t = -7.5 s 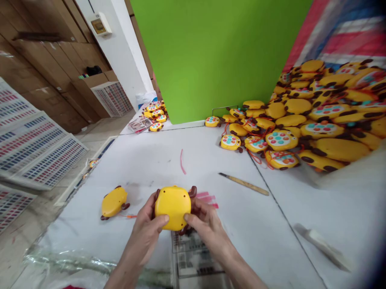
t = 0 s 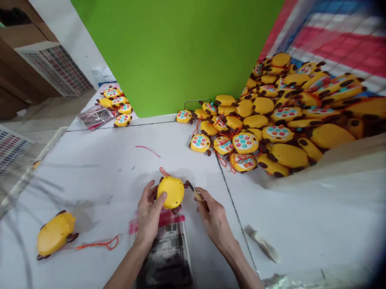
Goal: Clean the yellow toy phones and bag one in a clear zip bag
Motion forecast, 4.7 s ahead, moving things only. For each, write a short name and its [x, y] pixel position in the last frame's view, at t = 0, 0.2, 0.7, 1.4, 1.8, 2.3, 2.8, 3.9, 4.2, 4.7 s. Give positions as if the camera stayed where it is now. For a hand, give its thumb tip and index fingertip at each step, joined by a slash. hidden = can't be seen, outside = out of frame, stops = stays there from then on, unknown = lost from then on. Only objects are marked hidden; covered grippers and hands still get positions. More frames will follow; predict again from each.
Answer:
yellow toy phone: [171, 193] [175, 191] [181, 192] [181, 194] [182, 194] [182, 194] [182, 194] [181, 195] [177, 194] [143, 196]
wooden-handled trimming knife: [200, 198] [202, 206] [204, 208] [204, 207] [203, 206] [203, 207] [204, 206] [204, 208] [253, 205] [281, 228]
left hand: [163, 192]/[154, 182] [171, 189]/[167, 182] [178, 190]/[174, 183] [182, 186]/[178, 183] [182, 186]/[177, 181] [182, 186]/[178, 182] [182, 186]/[177, 181] [181, 186]/[177, 182] [175, 184]/[172, 181] unknown
right hand: [202, 200]/[197, 190] [196, 204]/[189, 200] [196, 203]/[192, 202] [195, 201]/[194, 207] [195, 200]/[193, 205] [194, 201]/[193, 207] [195, 200]/[194, 205] [196, 201]/[194, 207] [237, 196]/[236, 198] [233, 190]/[233, 184]

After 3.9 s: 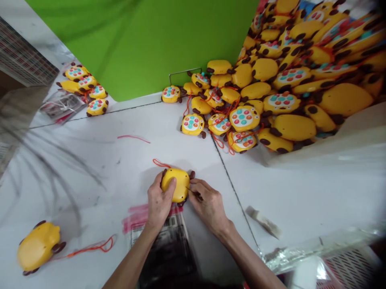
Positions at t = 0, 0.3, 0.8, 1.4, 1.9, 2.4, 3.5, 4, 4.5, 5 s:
yellow toy phone: [176, 185] [170, 186] [131, 194] [78, 205] [78, 205] [78, 205] [78, 205] [78, 205] [117, 198] [151, 191]
yellow toy phone: [193, 124] [193, 124] [193, 124] [184, 131] [181, 126] [167, 168] [156, 191] [157, 199] [152, 177] [148, 159]
wooden-handled trimming knife: [201, 198] [257, 190] [293, 212] stops
left hand: [174, 177]/[170, 172] [166, 176]/[163, 172] unknown
right hand: [192, 191]/[190, 198] [238, 180]/[236, 183] [233, 173]/[231, 166] [197, 140]/[193, 137] [183, 135]/[180, 124] [174, 178]/[169, 163] [160, 191]/[161, 181] [159, 199]/[160, 186] unknown

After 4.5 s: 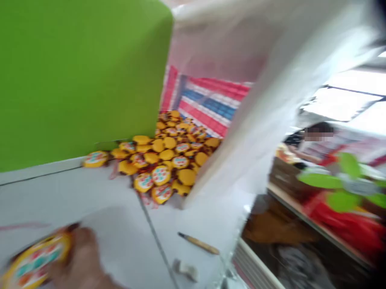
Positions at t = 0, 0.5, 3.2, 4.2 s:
yellow toy phone: [49, 284] [48, 253] stops
yellow toy phone: [144, 181] [144, 181] [112, 205] [62, 285]

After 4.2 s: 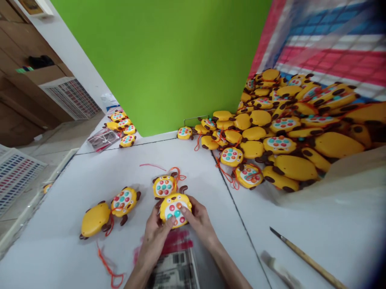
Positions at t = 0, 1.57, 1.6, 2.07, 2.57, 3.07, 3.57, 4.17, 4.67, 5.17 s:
yellow toy phone: [176, 210] [170, 225] [173, 226] [160, 223] [153, 230] [161, 241] [163, 248] [165, 244] [170, 242] [169, 242]
wooden-handled trimming knife: [308, 258] [308, 258] [308, 258] [308, 258] [282, 245] [172, 256] [172, 262] [181, 254] stops
left hand: [174, 214]/[168, 200] [167, 231]/[174, 251] [167, 230]/[177, 249] [164, 226]/[163, 216] [158, 226]/[156, 212] [165, 234]/[161, 216] [170, 239]/[166, 219] [173, 236]/[169, 219] stops
right hand: [181, 208]/[178, 199] [179, 218]/[174, 200] [179, 217]/[174, 203] [233, 227]/[231, 219] [277, 237]/[274, 229] [186, 228]/[177, 221] [188, 226]/[182, 222] [184, 227]/[181, 228] [185, 226]/[183, 229] [184, 228]/[184, 235]

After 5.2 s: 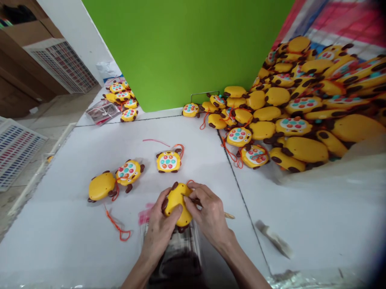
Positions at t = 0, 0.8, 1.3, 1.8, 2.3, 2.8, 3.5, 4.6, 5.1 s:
yellow toy phone: [179, 204] [178, 205] [178, 205] [178, 206] [178, 206] [178, 206] [177, 201] [194, 185] [194, 185]
wooden-handled trimming knife: [208, 206] [206, 207] [206, 207] [206, 207] [207, 208] [207, 208] [211, 204] [230, 193] [228, 192]
left hand: [180, 203]/[175, 187] [178, 204]/[172, 188] [180, 204]/[174, 188] [180, 204]/[173, 189] [180, 204]/[174, 188] [180, 205]/[174, 189] [179, 200]/[175, 187] [200, 181]/[195, 173] [198, 181]/[194, 174]
right hand: [189, 196]/[189, 202] [188, 198]/[187, 204] [188, 197]/[188, 204] [189, 198]/[189, 205] [189, 198]/[188, 204] [188, 199]/[189, 205] [196, 196]/[193, 196] [209, 186]/[207, 190] [208, 186]/[204, 186]

